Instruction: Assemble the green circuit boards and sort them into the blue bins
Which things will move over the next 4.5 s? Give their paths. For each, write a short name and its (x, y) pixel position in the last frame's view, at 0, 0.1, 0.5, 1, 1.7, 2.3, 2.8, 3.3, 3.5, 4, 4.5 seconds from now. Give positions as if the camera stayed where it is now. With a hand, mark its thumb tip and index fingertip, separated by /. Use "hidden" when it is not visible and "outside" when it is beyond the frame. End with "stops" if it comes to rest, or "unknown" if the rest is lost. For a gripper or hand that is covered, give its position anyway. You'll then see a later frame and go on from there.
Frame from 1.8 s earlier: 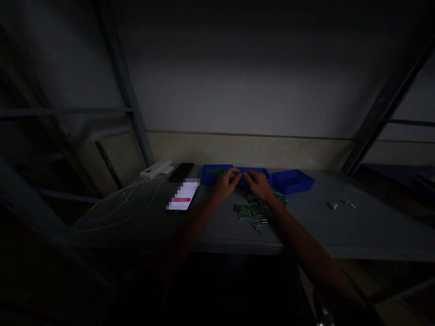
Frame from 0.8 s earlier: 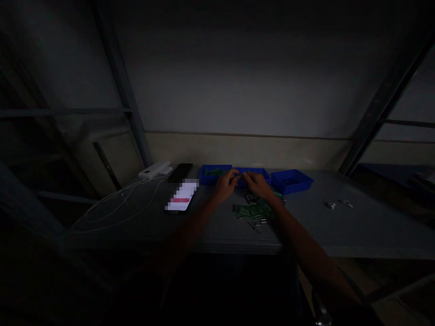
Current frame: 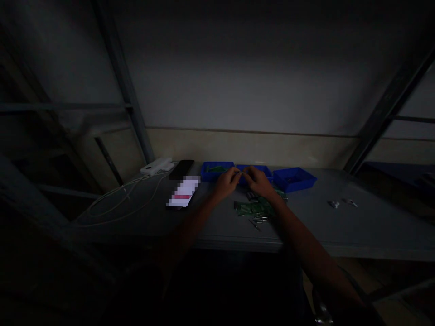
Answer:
small metal screw: (241, 171) (242, 172) hidden hidden (238, 182) (237, 176) (239, 174) stops
left hand: (241, 175)/(241, 174) (240, 176)/(241, 177) (236, 210)/(241, 202) (235, 203)/(237, 199) (236, 180)/(236, 181) (234, 174)/(235, 174) (237, 177)/(238, 174) (238, 177)/(238, 175) (238, 176)/(238, 176) (240, 179)/(240, 173) (238, 175)/(238, 175)
right hand: (243, 174)/(242, 174) (244, 174)/(243, 175) (255, 174)/(256, 174) (248, 173)/(249, 174) (239, 184)/(237, 182) (238, 182)/(237, 179) (239, 173)/(239, 180) (242, 174)/(241, 177) (240, 174)/(240, 177) (242, 171)/(246, 182) (241, 175)/(241, 177)

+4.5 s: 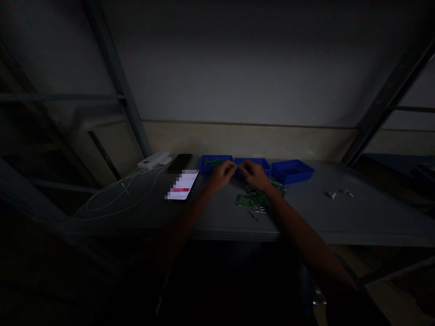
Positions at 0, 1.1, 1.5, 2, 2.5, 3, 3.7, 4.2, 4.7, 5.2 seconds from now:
left hand: (235, 168)/(236, 168) (234, 167)/(235, 168) (237, 171)/(237, 168) (235, 168)/(236, 172) (237, 170)/(238, 170) (236, 166)/(234, 178) (238, 171)/(239, 169) (241, 177)/(241, 172) (235, 168)/(236, 176) (238, 170)/(237, 172)
right hand: (239, 168)/(239, 170) (238, 170)/(237, 165) (240, 166)/(241, 170) (239, 168)/(239, 167) (238, 167)/(240, 169) (239, 173)/(241, 174) (240, 168)/(242, 174) (243, 170)/(246, 177) (240, 171)/(240, 169) (241, 167)/(242, 174)

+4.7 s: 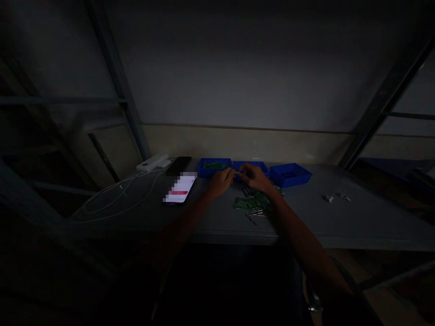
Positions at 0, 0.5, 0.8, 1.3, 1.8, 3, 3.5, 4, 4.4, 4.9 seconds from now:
shiny green circuit board: (244, 204) (244, 204) (244, 204) (244, 204) (244, 204) (248, 190) (217, 161) (241, 163) (247, 162) (242, 165)
left hand: (234, 171)/(234, 179) (237, 173)/(236, 175) (233, 170)/(232, 179) (233, 171)/(234, 172) (235, 172)/(235, 171) (239, 186)/(241, 186) (217, 163)/(214, 156) (236, 165)/(238, 164) (240, 166)/(240, 165) (239, 166)/(238, 166)
right hand: (238, 174)/(239, 172) (239, 170)/(240, 177) (236, 174)/(236, 173) (237, 171)/(237, 171) (238, 170)/(238, 173) (253, 170)/(256, 168) (239, 167)/(239, 164) (249, 161)/(246, 162) (250, 161)/(252, 155) (245, 165)/(248, 162)

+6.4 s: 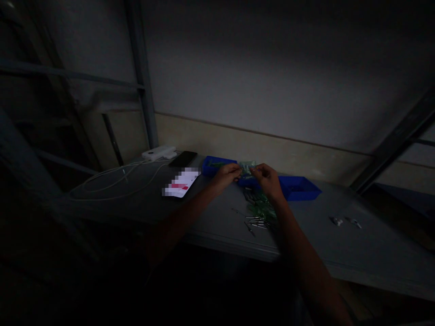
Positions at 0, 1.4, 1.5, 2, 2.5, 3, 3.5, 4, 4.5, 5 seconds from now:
left hand: (244, 171)/(243, 171) (242, 178)/(249, 176) (242, 181)/(250, 178) (237, 161)/(242, 171) (238, 175)/(248, 171) (237, 162)/(241, 171) (237, 167)/(241, 167) (242, 169)/(244, 173) (240, 171)/(241, 169) (247, 178)/(247, 173)
right hand: (250, 170)/(255, 174) (251, 166)/(247, 178) (250, 168)/(248, 177) (250, 174)/(244, 166) (253, 166)/(249, 177) (250, 169)/(247, 171) (247, 173)/(241, 173) (250, 171)/(245, 171) (250, 176)/(245, 175) (252, 169)/(249, 171)

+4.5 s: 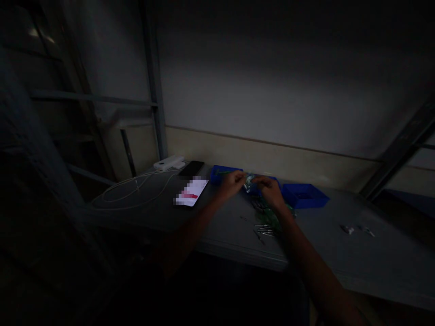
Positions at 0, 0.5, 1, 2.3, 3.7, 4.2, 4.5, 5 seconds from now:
shiny green circuit board: (249, 181) (254, 177) (243, 175) hidden hidden hidden hidden hidden
green circuit board: hidden hidden hidden (230, 173) (254, 179) (260, 181) stops
left hand: (247, 179)/(248, 177) (255, 186)/(254, 181) (241, 173)/(240, 168) (233, 171)/(222, 173) (250, 182)/(251, 177) (243, 190)/(242, 179) (239, 187)/(240, 180) (242, 189)/(244, 182)
right hand: (258, 183)/(252, 182) (259, 177)/(256, 178) (256, 183)/(249, 175) (260, 179)/(258, 175) stops

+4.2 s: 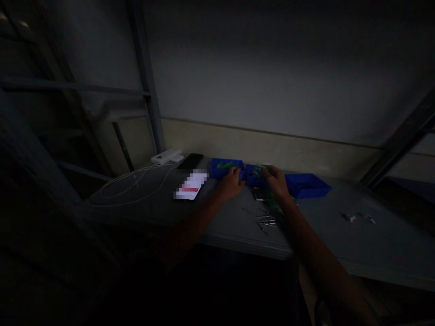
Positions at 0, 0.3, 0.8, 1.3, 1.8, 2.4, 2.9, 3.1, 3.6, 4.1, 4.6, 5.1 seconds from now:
green circuit board: (261, 172) (261, 172) (261, 171) (254, 167) (244, 171) (252, 174) (252, 169) (245, 170) (248, 169) (253, 170) (252, 176) (249, 174)
left hand: (244, 182)/(242, 171) (239, 179)/(240, 172) (243, 182)/(244, 174) (248, 181)/(247, 174) (242, 163)/(244, 166) (245, 168)/(248, 167) (245, 167)/(248, 175) (238, 161)/(245, 171) (242, 164)/(240, 163) (248, 171)/(248, 171) (245, 167)/(246, 168) (245, 169)/(245, 173)

